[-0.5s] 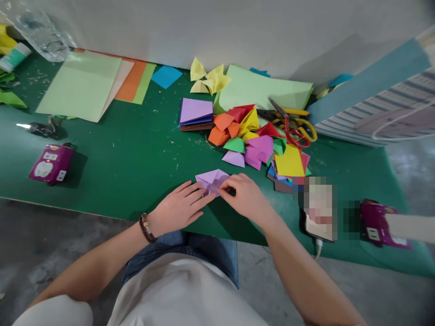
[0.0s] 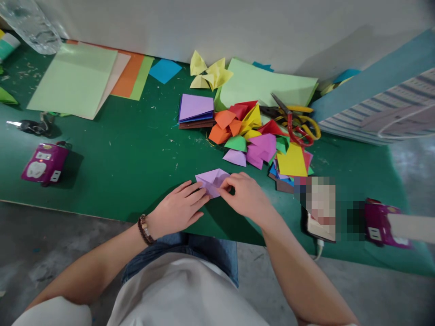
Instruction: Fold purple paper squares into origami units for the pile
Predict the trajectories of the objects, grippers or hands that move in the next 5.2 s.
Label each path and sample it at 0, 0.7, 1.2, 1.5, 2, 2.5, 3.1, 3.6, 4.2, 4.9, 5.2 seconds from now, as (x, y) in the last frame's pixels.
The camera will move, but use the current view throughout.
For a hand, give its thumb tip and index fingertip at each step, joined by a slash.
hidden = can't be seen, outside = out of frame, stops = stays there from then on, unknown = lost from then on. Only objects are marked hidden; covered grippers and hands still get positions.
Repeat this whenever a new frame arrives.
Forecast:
left hand: (203, 214)/(211, 197) (213, 218)/(215, 196) (199, 200)/(211, 196) (199, 200)/(207, 197) (200, 200)/(208, 196) (200, 200)/(208, 195) (209, 218)/(215, 202) (214, 214)/(218, 198) stops
right hand: (220, 188)/(224, 194) (222, 185)/(224, 189) (220, 182)/(221, 186) (219, 181)/(220, 183) (219, 186)/(219, 186) (212, 195)/(211, 199) (231, 196)/(231, 192) (220, 192)/(223, 194) (224, 180)/(229, 186) (228, 176)/(228, 178) (227, 176)/(226, 178)

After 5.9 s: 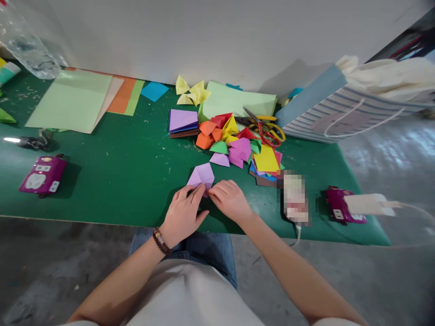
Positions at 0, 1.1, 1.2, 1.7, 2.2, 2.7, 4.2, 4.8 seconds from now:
light purple origami paper: (202, 177) (205, 187) (204, 187) (201, 191) (200, 191) (199, 188) stops
left hand: (206, 210)/(206, 186) (196, 205)/(199, 204) (190, 199)/(195, 199) (194, 212)/(195, 198) (192, 227)/(196, 205) (193, 226)/(196, 204) (200, 221)/(203, 199) (198, 217)/(201, 194)
right hand: (209, 192)/(209, 197) (222, 184)/(213, 178) (220, 189)/(213, 182) (218, 202)/(213, 202) (217, 203)/(210, 203) (209, 194)/(208, 195) (206, 188)/(208, 191) (204, 196)/(205, 203)

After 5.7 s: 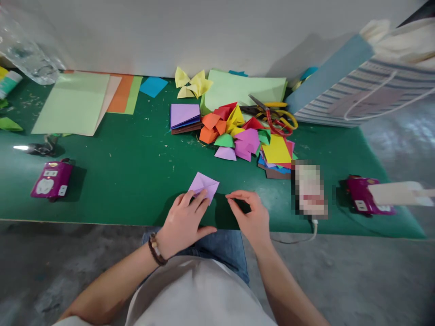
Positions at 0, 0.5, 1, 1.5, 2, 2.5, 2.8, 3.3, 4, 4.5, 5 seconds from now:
light purple origami paper: (204, 187) (202, 189) (203, 189) (203, 188) (203, 189) (203, 189) (203, 189) (204, 188) (203, 190) (197, 174) (203, 148)
left hand: (216, 229)/(210, 201) (217, 227)/(209, 203) (218, 226)/(210, 200) (218, 226)/(211, 201) (216, 226)/(210, 202) (214, 225)/(210, 202) (214, 224)/(211, 202) (213, 225)/(210, 204) (210, 223)/(209, 208) (190, 179)/(186, 164) (200, 144)/(196, 134)
right hand: (232, 200)/(231, 196) (216, 202)/(218, 203) (217, 192)/(222, 196) (220, 182)/(225, 187) (221, 177)/(223, 181) (216, 181)/(216, 185) (217, 182)/(216, 186) (216, 191)/(212, 193) (220, 201)/(216, 199) (210, 171)/(213, 171) (207, 144)/(218, 136)

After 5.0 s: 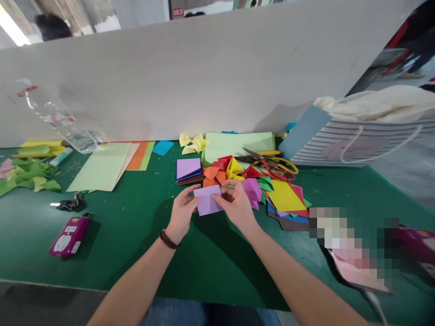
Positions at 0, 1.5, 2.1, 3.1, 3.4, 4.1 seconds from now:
light purple origami paper: (209, 200) (205, 210) (205, 215) (212, 231) (212, 235) (212, 228)
left hand: (205, 198)/(202, 187) (210, 204)/(205, 208) (212, 208)/(209, 206) (211, 210)/(209, 213) (209, 213)/(207, 217) (208, 209)/(208, 210)
right hand: (212, 196)/(222, 188) (213, 197)/(216, 202) (212, 200)/(216, 204) (209, 215)/(209, 200) (206, 219)/(205, 204) (209, 211)/(206, 199)

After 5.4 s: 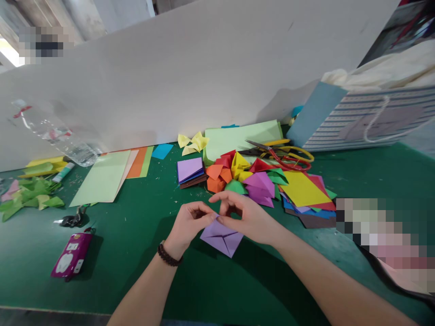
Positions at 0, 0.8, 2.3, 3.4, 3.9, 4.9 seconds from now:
light purple origami paper: (222, 236) (223, 237) (216, 201) (217, 203) (215, 204) (212, 206)
left hand: (218, 216)/(213, 218) (219, 216)/(215, 217) (206, 199)/(205, 212) (220, 216)/(217, 201) (220, 214)/(215, 197) (208, 204)/(211, 211)
right hand: (218, 218)/(211, 204) (218, 217)/(210, 204) (223, 193)/(220, 184) (222, 203)/(217, 182) (228, 199)/(217, 187) (223, 206)/(213, 203)

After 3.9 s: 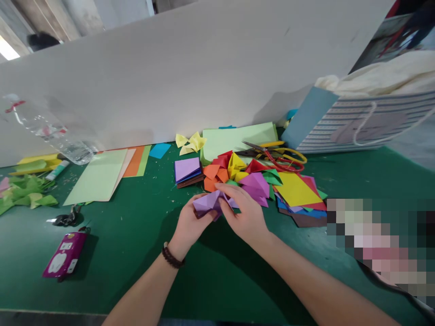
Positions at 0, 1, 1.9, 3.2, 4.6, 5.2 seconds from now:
light purple origami paper: (211, 204) (208, 205) (206, 206) (210, 213) (214, 217) (207, 222)
left hand: (216, 213)/(211, 197) (204, 204)/(207, 210) (193, 196)/(206, 201) (196, 197)/(202, 195) (203, 205)/(203, 206) (200, 210)/(203, 202)
right hand: (224, 199)/(213, 186) (220, 205)/(210, 203) (216, 215)/(200, 207) (214, 215)/(206, 212) (214, 220)/(210, 216) (213, 224)/(207, 217)

